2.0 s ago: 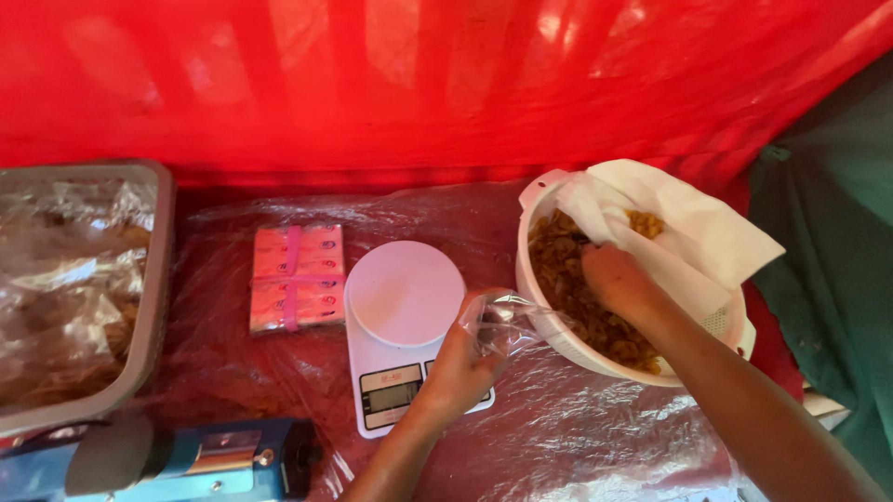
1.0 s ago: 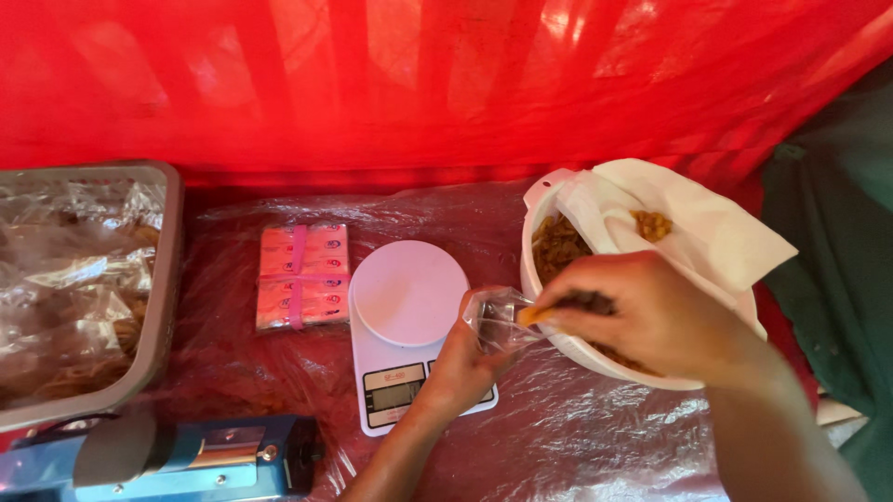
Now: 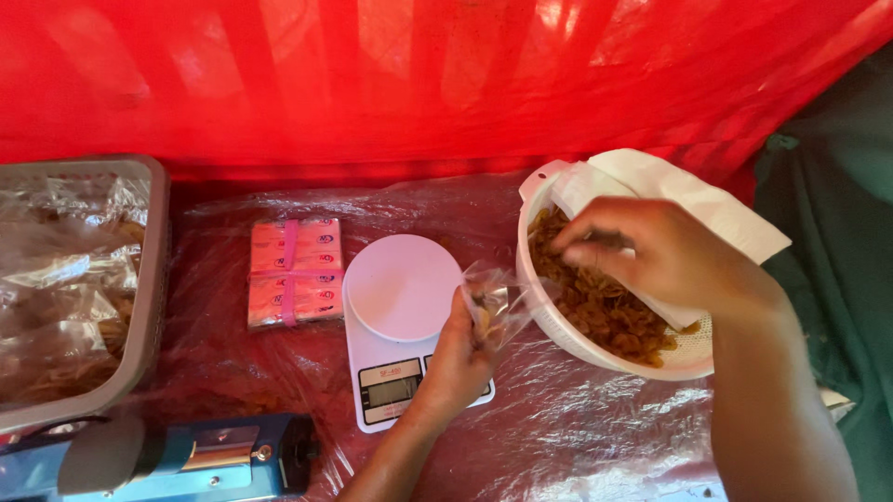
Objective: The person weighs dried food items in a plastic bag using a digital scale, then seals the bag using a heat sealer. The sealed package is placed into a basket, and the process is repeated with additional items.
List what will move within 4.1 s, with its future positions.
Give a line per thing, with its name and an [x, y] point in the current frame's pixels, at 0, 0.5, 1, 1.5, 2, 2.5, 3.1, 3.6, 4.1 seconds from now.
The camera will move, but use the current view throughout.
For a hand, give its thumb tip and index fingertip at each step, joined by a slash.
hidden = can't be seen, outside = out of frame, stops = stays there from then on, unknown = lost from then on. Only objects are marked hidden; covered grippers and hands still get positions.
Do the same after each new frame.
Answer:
small clear plastic bag: [502, 305] [505, 303] [513, 313] [513, 311] [511, 309] [513, 312] [525, 299] [539, 295] [534, 302]
pinch of dried golden chips: hidden hidden hidden [591, 268] [582, 273] [568, 281] [506, 322] hidden hidden
left hand: [504, 329]/[495, 278] [505, 333]/[491, 274] [515, 333]/[502, 303] [519, 336]/[503, 287] [516, 336]/[503, 288] [526, 335]/[511, 288] [488, 301]/[517, 288] [500, 317]/[500, 278] [493, 328]/[506, 296]
right hand: [573, 268]/[561, 253] [580, 277]/[586, 252] [586, 278]/[587, 256] [593, 270]/[592, 257] [584, 286]/[570, 276] [592, 294]/[591, 282] [554, 288]/[525, 249] [596, 250]/[590, 244] [596, 268]/[585, 260]

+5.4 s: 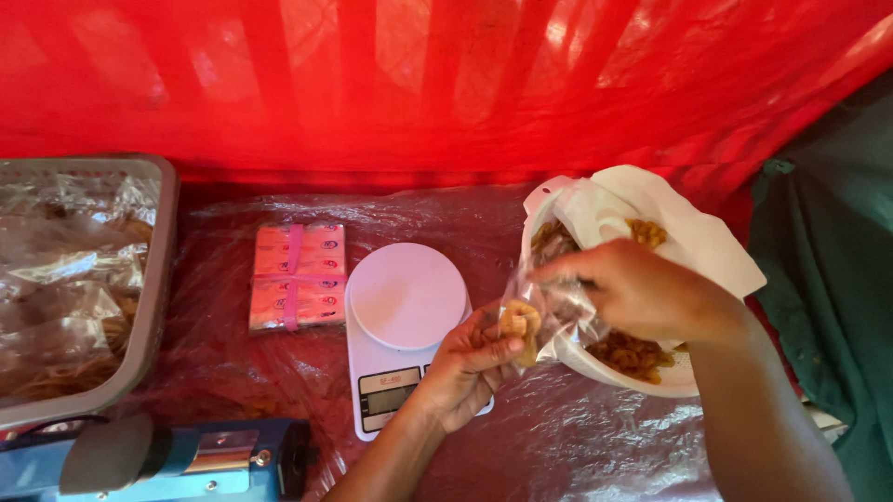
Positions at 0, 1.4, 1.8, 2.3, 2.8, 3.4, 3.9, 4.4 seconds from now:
small clear plastic bag: [541, 312] [519, 296] [522, 293] [497, 305] [504, 301] [513, 285] stops
pinch of dried golden chips: hidden [601, 302] [622, 254] [489, 290] hidden hidden hidden hidden
left hand: [516, 339]/[519, 300] [500, 320]/[506, 300] [500, 321]/[505, 302] [502, 332]/[501, 305] [494, 327]/[502, 312] [492, 321]/[498, 303] stops
right hand: [568, 299]/[532, 275] [606, 298]/[601, 299] [644, 261]/[622, 243] [499, 286]/[493, 280] [512, 283]/[498, 266] [563, 277]/[552, 268] [578, 273]/[566, 268] [578, 309]/[567, 297]

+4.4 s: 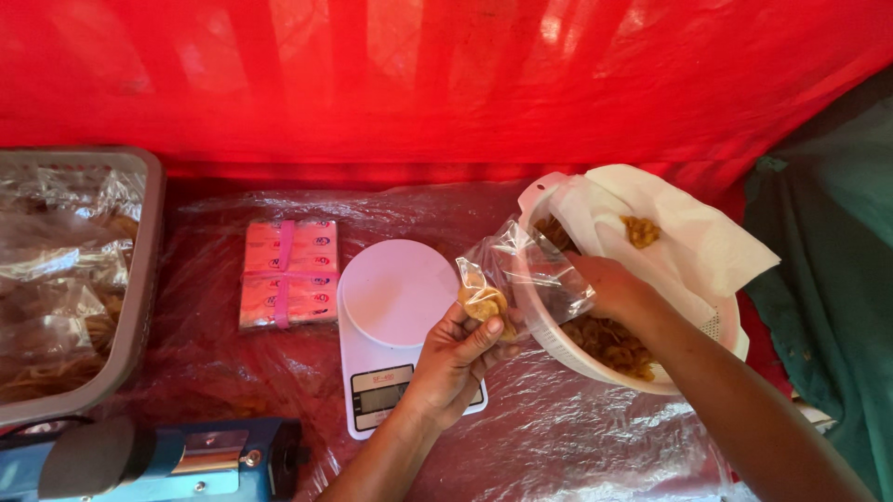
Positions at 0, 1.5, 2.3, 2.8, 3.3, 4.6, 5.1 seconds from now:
small clear plastic bag: [518, 283] [516, 285] [509, 289] [500, 288] [493, 292] [508, 283] [513, 284]
pinch of dried golden chips: hidden [562, 232] [511, 304] hidden hidden hidden hidden
right hand: [577, 308]/[566, 295] [557, 254]/[541, 237] [544, 274]/[520, 237] [537, 281]/[517, 250] [528, 292]/[510, 270] [597, 259]/[574, 252] [586, 284]/[581, 274]

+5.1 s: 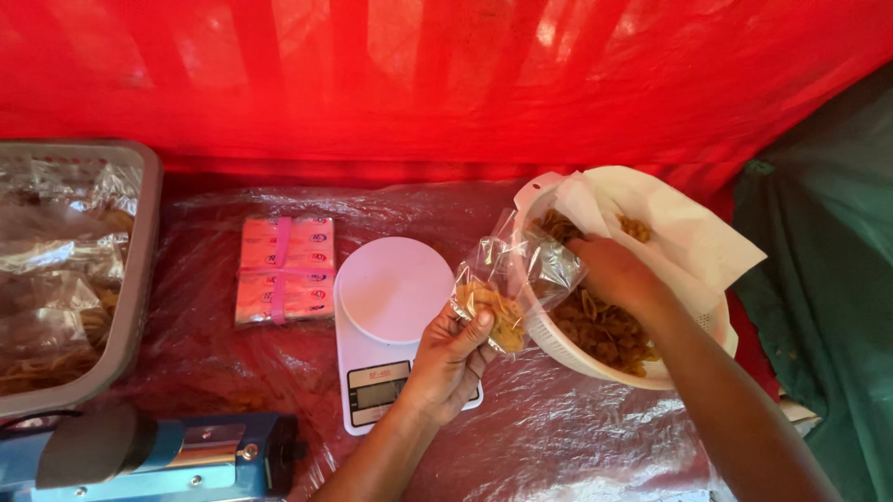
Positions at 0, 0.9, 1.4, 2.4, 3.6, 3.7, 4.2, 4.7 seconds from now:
small clear plastic bag: [512, 283] [509, 287] [492, 293] [513, 285] [517, 286] [518, 288] [517, 288] [523, 301]
pinch of dried golden chips: hidden [601, 251] [484, 280] hidden hidden hidden hidden hidden
pinch of dried golden chips: hidden hidden hidden hidden [630, 208] [620, 212] [544, 297] hidden
right hand: [583, 284]/[577, 275] [615, 264]/[606, 248] [502, 282]/[479, 261] [580, 236]/[555, 224] [652, 202]/[644, 180] [642, 209]/[637, 183] [550, 284]/[544, 271] [570, 305]/[554, 285]

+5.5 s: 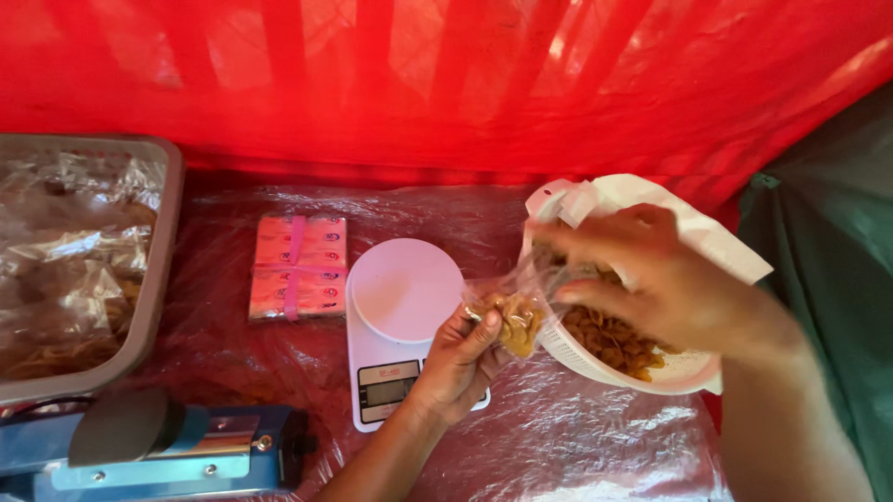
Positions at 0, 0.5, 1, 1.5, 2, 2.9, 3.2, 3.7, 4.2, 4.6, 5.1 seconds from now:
pinch of dried golden chips: hidden hidden hidden hidden hidden [593, 270] [643, 261] [591, 285] [584, 293] [570, 282] [519, 307]
left hand: [497, 308]/[509, 291] [494, 307]/[507, 289] [499, 306]/[512, 289] [503, 309]/[514, 288] [503, 309]/[512, 293] [501, 307]/[508, 297] [505, 313]/[512, 296] [520, 329]/[513, 293] [518, 329]/[508, 286] [520, 329]/[515, 292] [511, 322]/[504, 281]
right hand: [569, 293]/[535, 234] [601, 278]/[576, 264] [600, 259]/[596, 264] [612, 289]/[592, 269] [581, 286]/[567, 267] [599, 276]/[592, 266] [650, 249]/[640, 237] [585, 289]/[566, 266] [573, 293]/[561, 271] [553, 272]/[537, 252] [548, 272]/[536, 255]

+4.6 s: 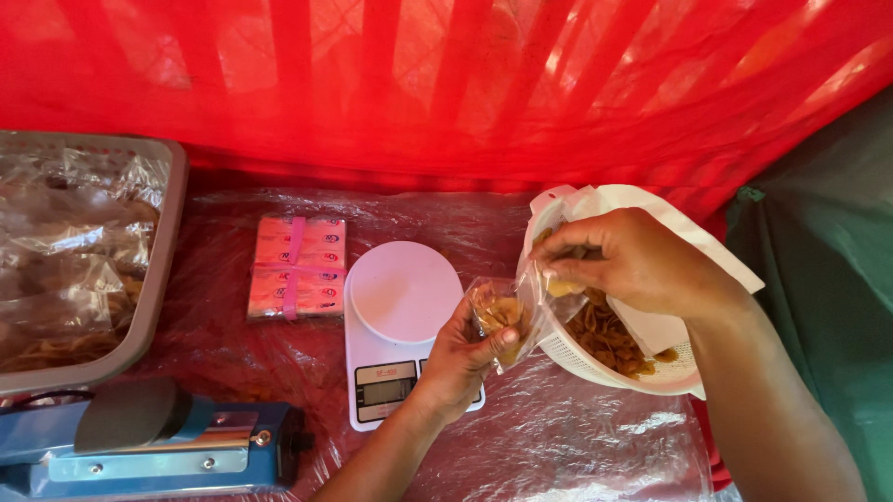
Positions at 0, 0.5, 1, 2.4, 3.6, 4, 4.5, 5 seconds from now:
small clear plastic bag: [516, 307] [513, 303] [512, 280] [513, 293] [494, 290] [467, 289] [403, 283] [413, 290]
pinch of dried golden chips: [564, 284] [514, 309] hidden hidden hidden hidden hidden hidden
left hand: [515, 331]/[510, 295] [506, 323]/[499, 283] [488, 309]/[506, 281] [490, 308]/[494, 282] [468, 301]/[474, 271] [378, 310]/[336, 265] [357, 369]/[341, 323] [366, 369]/[356, 326]
right hand: [548, 275]/[532, 255] [543, 274]/[531, 258] [535, 284]/[540, 271] [646, 237]/[638, 225] [535, 286]/[537, 273] [483, 266]/[487, 250] [437, 243]/[450, 237] [477, 335]/[485, 305]

